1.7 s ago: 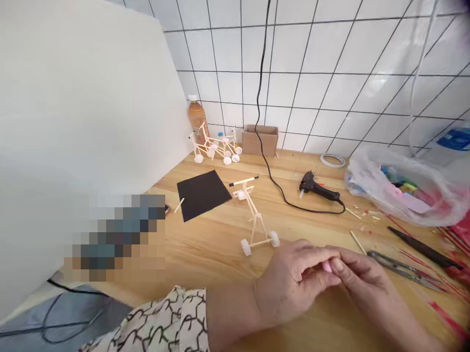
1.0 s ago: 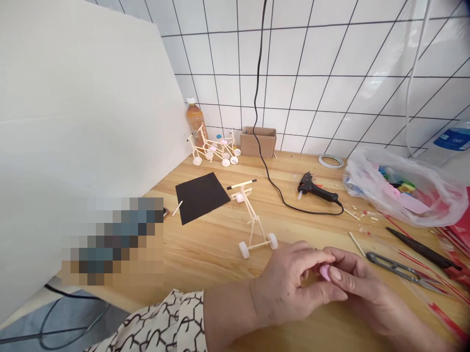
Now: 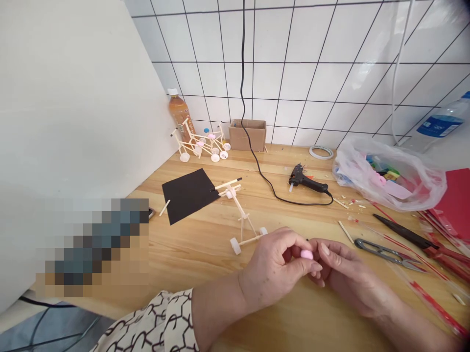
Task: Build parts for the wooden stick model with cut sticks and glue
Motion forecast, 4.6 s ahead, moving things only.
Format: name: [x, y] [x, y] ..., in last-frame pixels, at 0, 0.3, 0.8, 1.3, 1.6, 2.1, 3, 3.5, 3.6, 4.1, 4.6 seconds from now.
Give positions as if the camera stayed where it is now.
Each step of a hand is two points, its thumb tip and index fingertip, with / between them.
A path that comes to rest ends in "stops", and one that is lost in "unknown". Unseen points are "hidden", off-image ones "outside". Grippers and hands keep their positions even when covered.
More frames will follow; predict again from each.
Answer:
left hand: [323, 262]/[316, 262] [330, 282]/[316, 257] [320, 263]/[323, 271] [319, 266]/[325, 264] [319, 264]/[323, 260] [322, 269]/[322, 256] [318, 269]/[312, 263] [319, 270]/[319, 264] [318, 268]/[317, 265] stops
right hand: [316, 247]/[308, 264] [311, 256]/[308, 267] [313, 253]/[311, 266] [311, 254]/[308, 268] [313, 249]/[311, 267] [311, 251]/[312, 268] [315, 248]/[312, 267] [309, 253]/[310, 269] stops

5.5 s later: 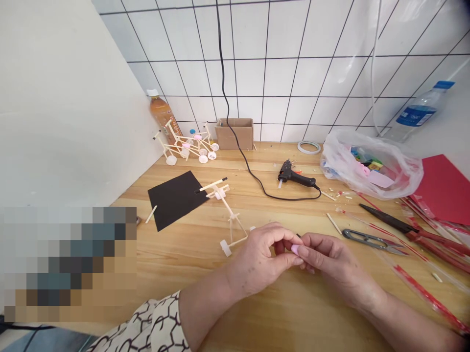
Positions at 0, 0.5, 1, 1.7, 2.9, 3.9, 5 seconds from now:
left hand: [304, 259]/[304, 251] [303, 261]/[304, 253] [304, 265]/[305, 257] [303, 258]/[306, 248] [299, 248]/[301, 249] [299, 247]/[301, 250] [300, 254]/[300, 251]
right hand: [297, 249]/[302, 265] [296, 248]/[300, 263] [295, 253]/[300, 265] [298, 243]/[303, 262] [298, 244]/[296, 256] [297, 243]/[298, 258] [295, 247]/[296, 263]

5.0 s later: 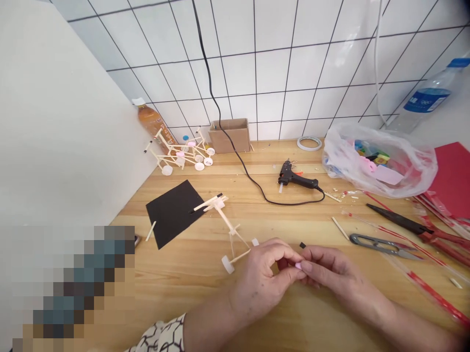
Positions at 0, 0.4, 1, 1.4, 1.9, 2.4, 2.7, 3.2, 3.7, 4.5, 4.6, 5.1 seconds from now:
small pink clay piece: [299, 265] [301, 264] [305, 269] [305, 271] [309, 279] [305, 270] [304, 270] [304, 272] [310, 283] [306, 269] stops
left hand: [305, 272]/[305, 268] [305, 266]/[305, 270] [313, 276]/[313, 274] [316, 282]/[313, 275] [321, 296]/[316, 282] [314, 280]/[310, 271] [312, 278]/[312, 273] [311, 277]/[314, 273] [316, 289]/[325, 285] [314, 277]/[314, 274] [312, 277]/[310, 270] [314, 277]/[307, 269]
right hand: [300, 264]/[301, 279] [306, 250]/[306, 276] [312, 253]/[309, 277] [313, 269]/[306, 276] [321, 284]/[309, 285] [311, 285]/[304, 277] [311, 266]/[303, 275] [307, 267]/[303, 277] [318, 281]/[308, 287] [307, 269]/[305, 281] [304, 269]/[305, 282] [309, 281]/[305, 257]

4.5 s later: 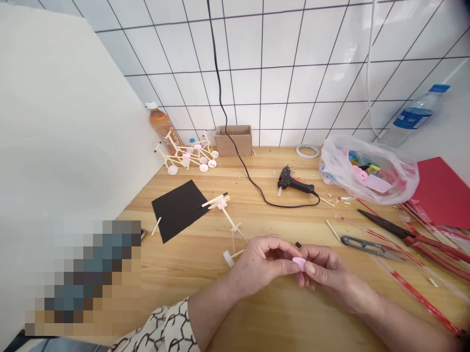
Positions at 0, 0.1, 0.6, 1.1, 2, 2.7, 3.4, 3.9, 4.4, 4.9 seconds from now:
small pink clay piece: [300, 262] [299, 261] [298, 262] [296, 259] [240, 232] [243, 230] [270, 225] hidden hidden hidden
left hand: [306, 267]/[306, 265] [305, 268]/[303, 263] [306, 268]/[301, 262] [283, 246]/[290, 252] [229, 232]/[235, 227] [237, 230]/[244, 228] [233, 232]/[237, 229] [242, 241]/[241, 243] [242, 231]/[243, 239] [240, 230]/[243, 234]
right hand: [300, 262]/[298, 273] [298, 262]/[299, 274] [302, 272]/[299, 252] [294, 265]/[294, 256] [242, 237]/[239, 234] [246, 234]/[243, 233] [269, 226]/[270, 225] [266, 248]/[259, 233] [259, 247]/[252, 247] [259, 247]/[252, 246]

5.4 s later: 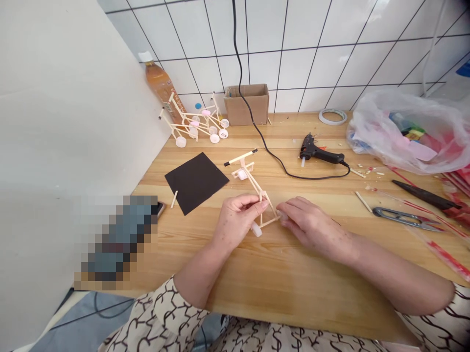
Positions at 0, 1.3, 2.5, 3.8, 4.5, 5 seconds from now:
left hand: [269, 202]/[270, 205] [267, 216]/[269, 219] [265, 216]/[264, 223] stops
right hand: [285, 219]/[278, 220] [283, 219]/[278, 221] [281, 219]/[276, 218] [285, 224]/[277, 218] [282, 220]/[277, 221] [286, 220]/[278, 210]

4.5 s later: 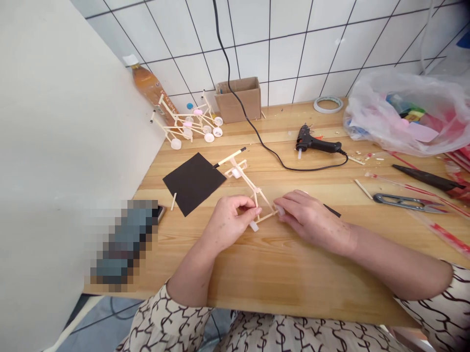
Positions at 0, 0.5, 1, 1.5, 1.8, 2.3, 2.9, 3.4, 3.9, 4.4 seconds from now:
small pink clay piece: hidden hidden [304, 195] [304, 195] [306, 194] [307, 198] [307, 199] [304, 199] [283, 198] [281, 196]
wooden stick tricycle model: [255, 190] [255, 190] [255, 189] [255, 189] [255, 189] [255, 189] [260, 190] [273, 196] stops
left hand: [260, 208]/[259, 218] [262, 209]/[260, 217] [252, 204]/[250, 208] [253, 202]/[251, 209] [250, 200]/[251, 203] [251, 195]/[250, 193] [259, 200]/[260, 202] [270, 202]/[269, 207] [274, 203]/[280, 200] [275, 208]/[276, 190]
right hand: [281, 214]/[276, 215] [285, 214]/[276, 204] [320, 192]/[316, 193] [304, 194]/[302, 198] [307, 193]/[306, 197] [308, 197]/[306, 200] [308, 198]/[306, 201] [304, 198]/[303, 200] [285, 202]/[282, 199] [285, 200]/[281, 198]

